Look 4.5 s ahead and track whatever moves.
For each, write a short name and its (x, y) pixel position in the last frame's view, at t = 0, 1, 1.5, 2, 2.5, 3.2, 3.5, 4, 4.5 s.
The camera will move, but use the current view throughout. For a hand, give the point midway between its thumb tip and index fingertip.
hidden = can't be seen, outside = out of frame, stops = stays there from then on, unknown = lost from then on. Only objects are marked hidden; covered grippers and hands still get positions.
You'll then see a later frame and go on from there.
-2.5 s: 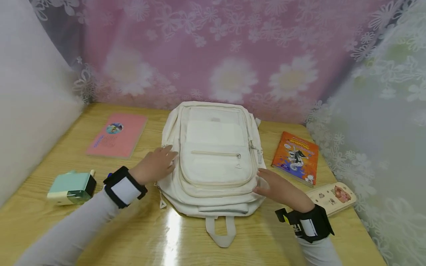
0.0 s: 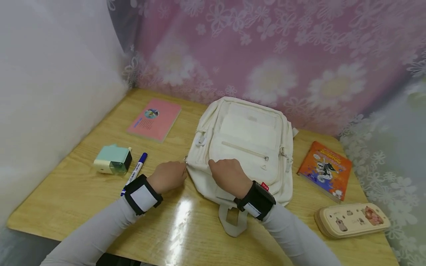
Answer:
left hand: (186, 175) (204, 186) (202, 185) (200, 174) (210, 178) (213, 171) (210, 170) (209, 173) (266, 194)
right hand: (219, 172) (215, 173) (208, 183) (211, 185) (211, 188) (239, 193) (261, 198) (298, 203) (298, 203)

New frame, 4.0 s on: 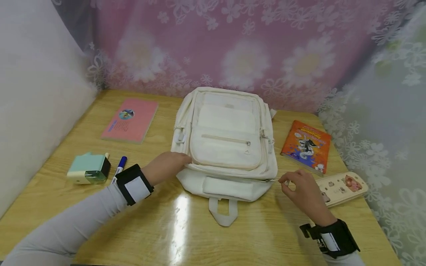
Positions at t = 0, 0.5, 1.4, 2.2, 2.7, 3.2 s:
left hand: (192, 167) (251, 180) (251, 173) (248, 181) (243, 184) (222, 180)
right hand: (283, 184) (283, 184) (297, 170) (278, 150) (275, 152) (312, 151)

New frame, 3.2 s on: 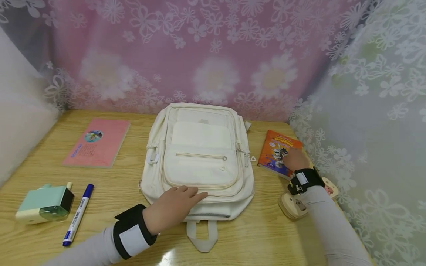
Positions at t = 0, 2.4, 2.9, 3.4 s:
left hand: (200, 199) (201, 197) (198, 179) unknown
right hand: (287, 159) (288, 150) unknown

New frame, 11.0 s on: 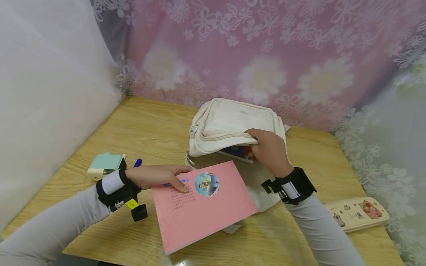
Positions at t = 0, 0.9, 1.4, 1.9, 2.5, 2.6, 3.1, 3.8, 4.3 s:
pink notebook: (202, 205) (233, 170) (238, 159) (242, 155) (242, 155) (242, 155) (242, 153) hidden hidden
left hand: (196, 185) (229, 165) (228, 147) (236, 146) (234, 159) (234, 160) (233, 151) (228, 175) unknown
right hand: (250, 138) (249, 137) (253, 139) (252, 139) (254, 139) (254, 140) (257, 140) (251, 149) unknown

